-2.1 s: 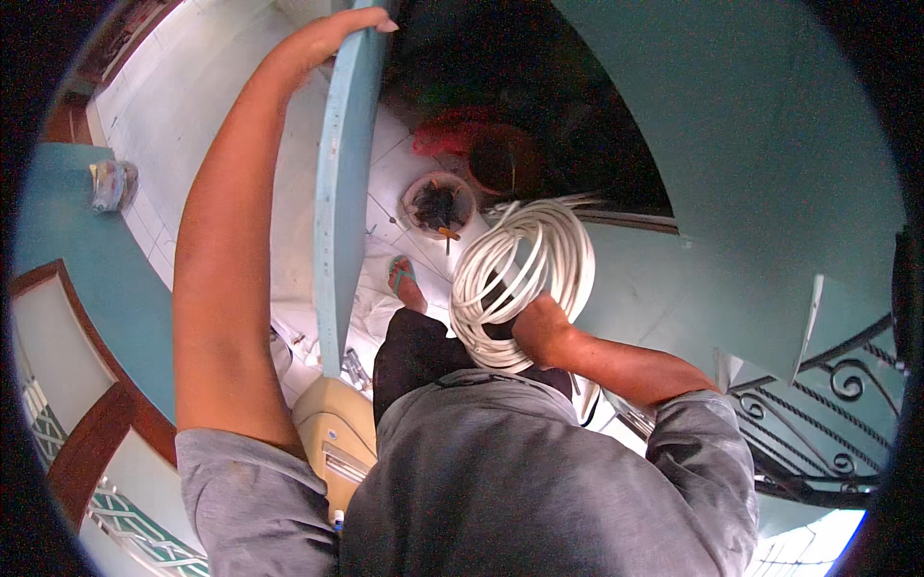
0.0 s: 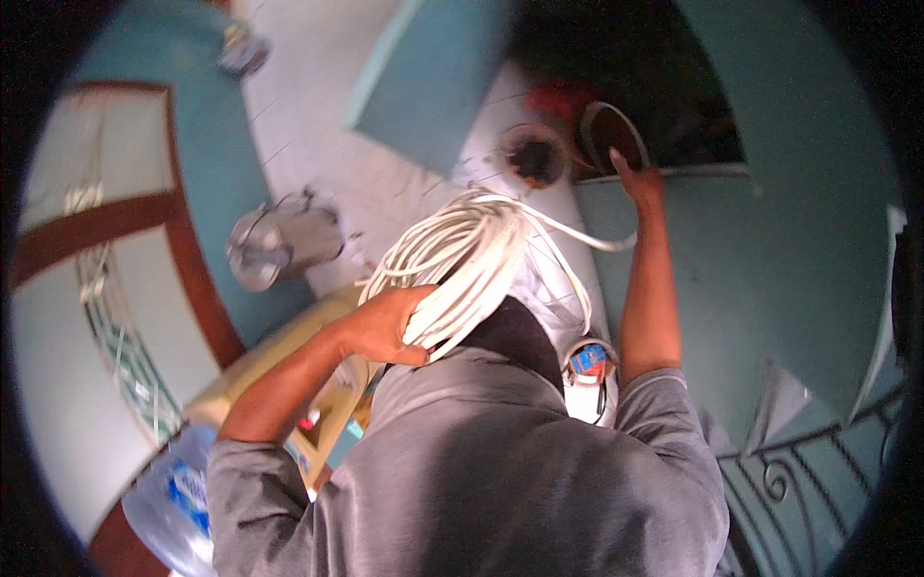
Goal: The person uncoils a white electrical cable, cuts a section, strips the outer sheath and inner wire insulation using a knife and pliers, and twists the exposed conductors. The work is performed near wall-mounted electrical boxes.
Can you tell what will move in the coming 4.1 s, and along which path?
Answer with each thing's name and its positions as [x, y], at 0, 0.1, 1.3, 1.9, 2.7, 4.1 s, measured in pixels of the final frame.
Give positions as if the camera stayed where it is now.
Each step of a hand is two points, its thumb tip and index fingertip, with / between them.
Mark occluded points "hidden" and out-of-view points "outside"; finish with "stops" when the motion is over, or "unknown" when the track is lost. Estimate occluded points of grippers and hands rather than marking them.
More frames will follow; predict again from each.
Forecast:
coil of white electrical cable: [455, 271] [418, 286] [195, 124] outside hidden hidden
left hand: [426, 352]/[447, 313] [399, 373]/[419, 332] [207, 204]/[231, 171] [194, 56]/[212, 39] outside unknown
right hand: [613, 166]/[641, 159] [596, 191]/[618, 179] [609, 247]/[606, 243] [456, 212]/[451, 214] outside unknown

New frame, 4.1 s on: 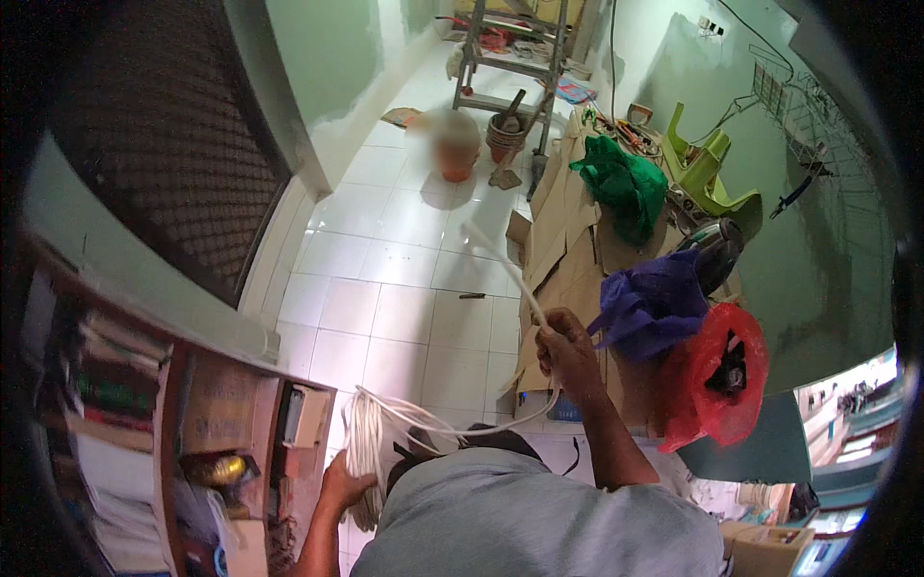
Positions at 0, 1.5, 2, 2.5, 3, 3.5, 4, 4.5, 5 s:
coil of white electrical cable: [365, 454] [473, 192] [453, 175] [451, 170] [462, 156] [467, 157] [477, 148] [496, 138] [526, 133]
left hand: [372, 483]/[361, 460] [428, 177]/[439, 198] [418, 181]/[427, 180] [422, 137]/[424, 137] [472, 118]/[465, 128] [465, 110]/[463, 118] [473, 104]/[473, 107] [480, 107]/[476, 108] [497, 117]/[497, 119]
right hand: [546, 326]/[537, 324] [425, 195]/[429, 202] [416, 210]/[422, 215] [465, 206]/[468, 213] [499, 157]/[503, 162] [496, 170]/[499, 177] [486, 169]/[491, 174] [499, 157]/[503, 165] [643, 136]/[647, 137]

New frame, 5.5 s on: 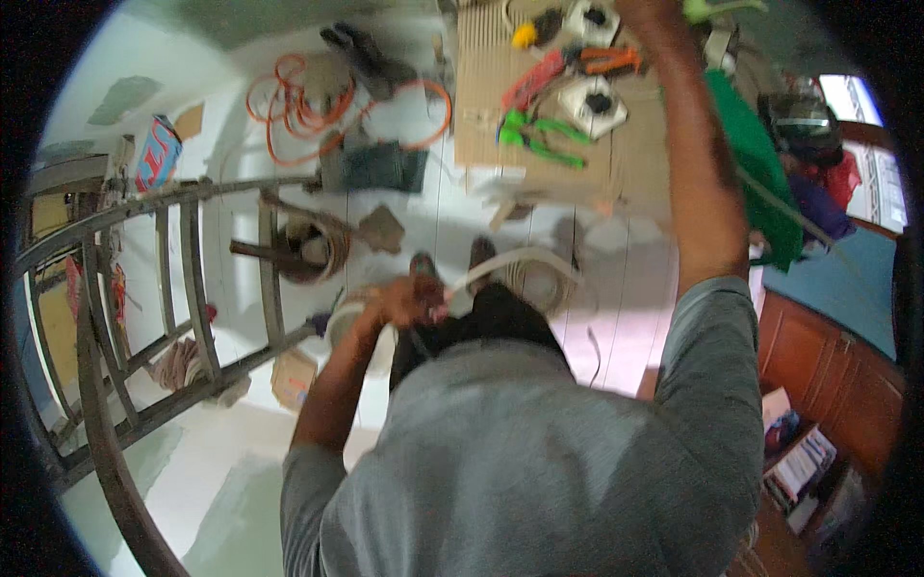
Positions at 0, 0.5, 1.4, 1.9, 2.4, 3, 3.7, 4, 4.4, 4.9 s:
coil of white electrical cable: [534, 284] [531, 300] [575, 291] [590, 290] [584, 287] [569, 283] [570, 288] [570, 283] [577, 278] [585, 275]
left hand: [440, 310]/[440, 300] [486, 276]/[483, 289] [476, 286]/[469, 297] [460, 271]/[450, 283] [470, 267]/[470, 269] [477, 242]/[471, 238] [457, 230]/[450, 243] [428, 272]/[419, 272] [308, 282]/[304, 271] [622, 4]/outside
right hand: outside [563, 263]/[560, 256] [542, 274]/[533, 266] [557, 266]/[546, 251] [522, 247]/[513, 239] [573, 265]/[575, 259] [543, 266]/[538, 259] [538, 269]/[532, 265] [530, 294]/[526, 287] [534, 294]/[530, 286]

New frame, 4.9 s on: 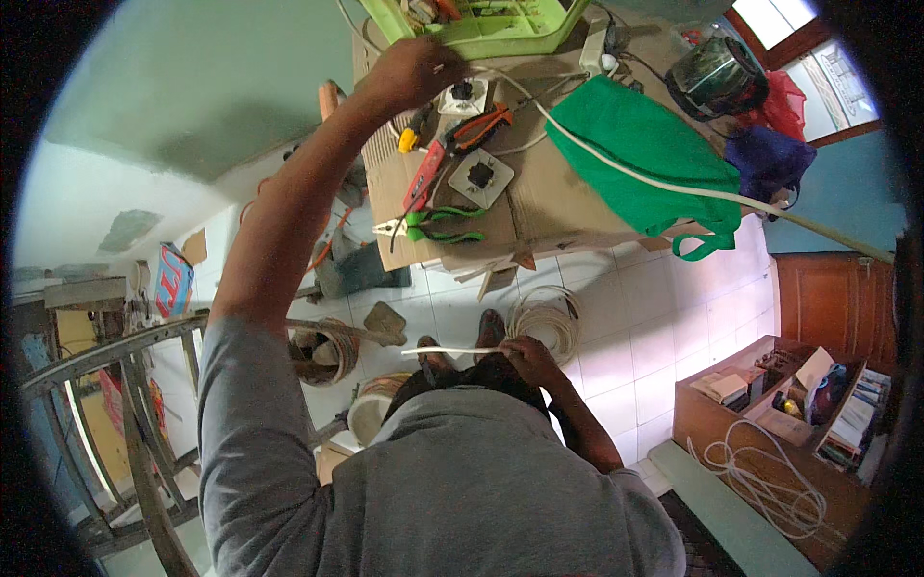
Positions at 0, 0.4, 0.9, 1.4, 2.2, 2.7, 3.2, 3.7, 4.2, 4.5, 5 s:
coil of white electrical cable: [543, 325] [545, 322] [520, 326] [503, 334] [512, 338] [481, 357] [489, 359] [523, 342] [535, 346] stops
orange-handled cutting pliers: [479, 127] [479, 127] [479, 127] [479, 127] [479, 127] [503, 124] [522, 306] [507, 373] [493, 358] stops
left hand: [459, 77]/[455, 71] [532, 285]/[538, 262] [466, 364]/[458, 355] [451, 370]/[453, 362] [438, 379]/[438, 373] [450, 352]/[445, 347] [461, 327]/[457, 323] [455, 330]/[467, 323] [458, 319]/[460, 324] [454, 349]/[464, 340] [462, 349]/[472, 340]
right hand: [507, 354]/[504, 347] [513, 351]/[510, 344] [480, 352]/[478, 347] [484, 303]/[489, 295] [510, 109]/[538, 115] [526, 102]/[536, 115] [570, 270]/[531, 267] [500, 381]/[491, 373] [489, 379]/[485, 361] [485, 387]/[480, 364] [488, 384]/[492, 352]

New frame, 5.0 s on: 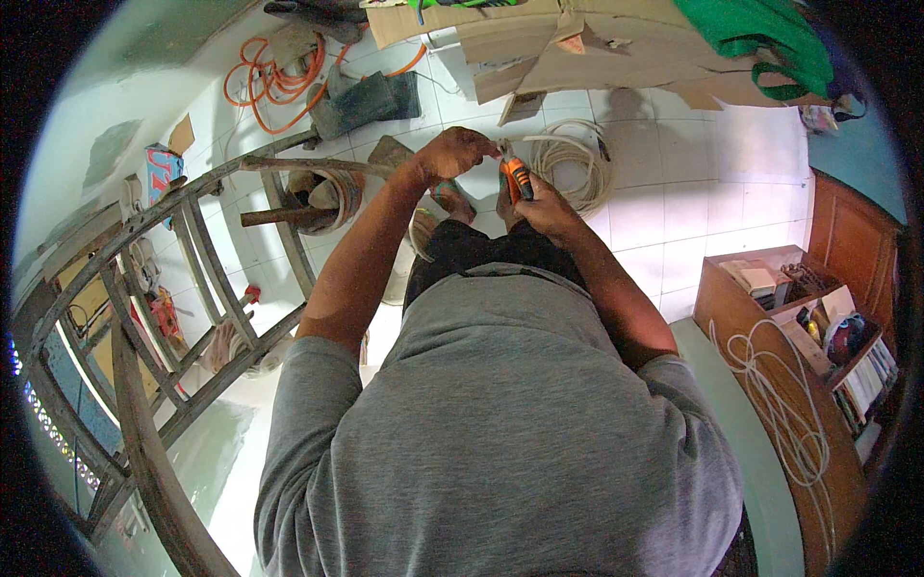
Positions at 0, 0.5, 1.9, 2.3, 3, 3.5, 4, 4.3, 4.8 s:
short white cable section: hidden hidden hidden hidden hidden hidden [520, 156] [380, 169] [278, 189]
orange-handled cutting pliers: [515, 176] [520, 181] [531, 179] [533, 177] [527, 185] [548, 176] [614, 189] [636, 184] outside
left hand: [484, 162]/[497, 154] [497, 174]/[499, 162] [503, 165]/[508, 162] [509, 174]/[512, 162] [507, 170]/[503, 167] [527, 150]/[525, 158] [524, 161]/[522, 159] [383, 172]/[390, 169] [257, 184]/[256, 179]
right hand: [515, 209]/[519, 174] [515, 195]/[518, 170] [523, 196]/[520, 178] [519, 186]/[521, 178] [514, 198]/[520, 198] [531, 180]/[531, 188] [600, 184]/[600, 189] [629, 194]/[632, 202] outside

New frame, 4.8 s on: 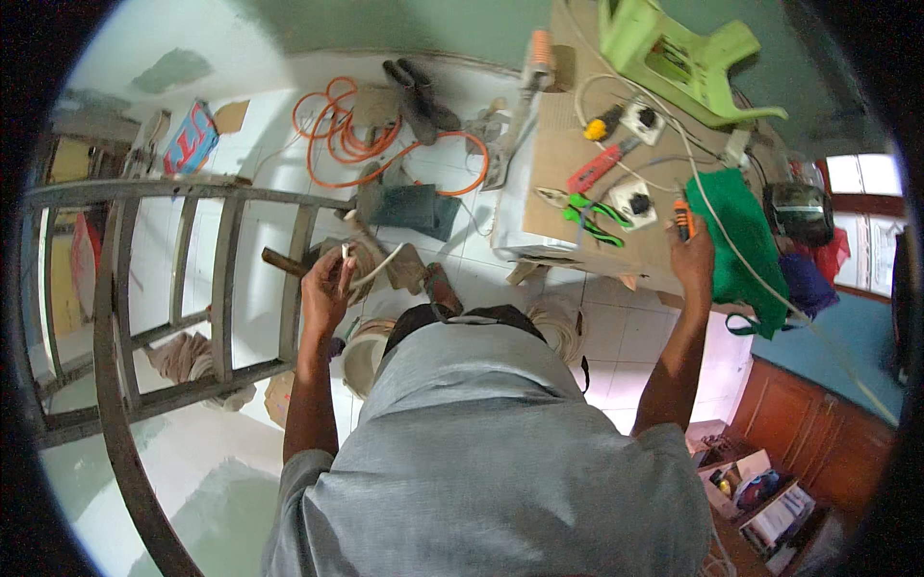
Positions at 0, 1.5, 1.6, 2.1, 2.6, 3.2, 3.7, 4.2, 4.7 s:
short white cable section: [367, 274] [305, 317] [296, 329] [249, 340] [271, 222] [265, 186] [278, 175] [306, 81] outside
orange-handled cutting pliers: [683, 219] [671, 199] [671, 199] [663, 174] [664, 190] [664, 190] [664, 190] [664, 190] hidden
red utility knife: [593, 169] [593, 169] [593, 169] [593, 169] [593, 169] [610, 192] [654, 202] [450, 0] outside
left hand: [353, 258]/[348, 250] [318, 321]/[318, 303] [313, 326]/[311, 312] [259, 320]/[262, 329] [271, 223]/[276, 224] [264, 178]/[268, 182] [270, 160]/[266, 163] [272, 72]/[274, 76] outside
right hand: [667, 227]/[688, 215] [662, 202]/[681, 191] [662, 198]/[680, 192] [648, 179]/[668, 185] [586, 182]/[613, 180] [617, 196]/[637, 176] [667, 213]/[675, 209] [473, 31]/[474, 32] outside

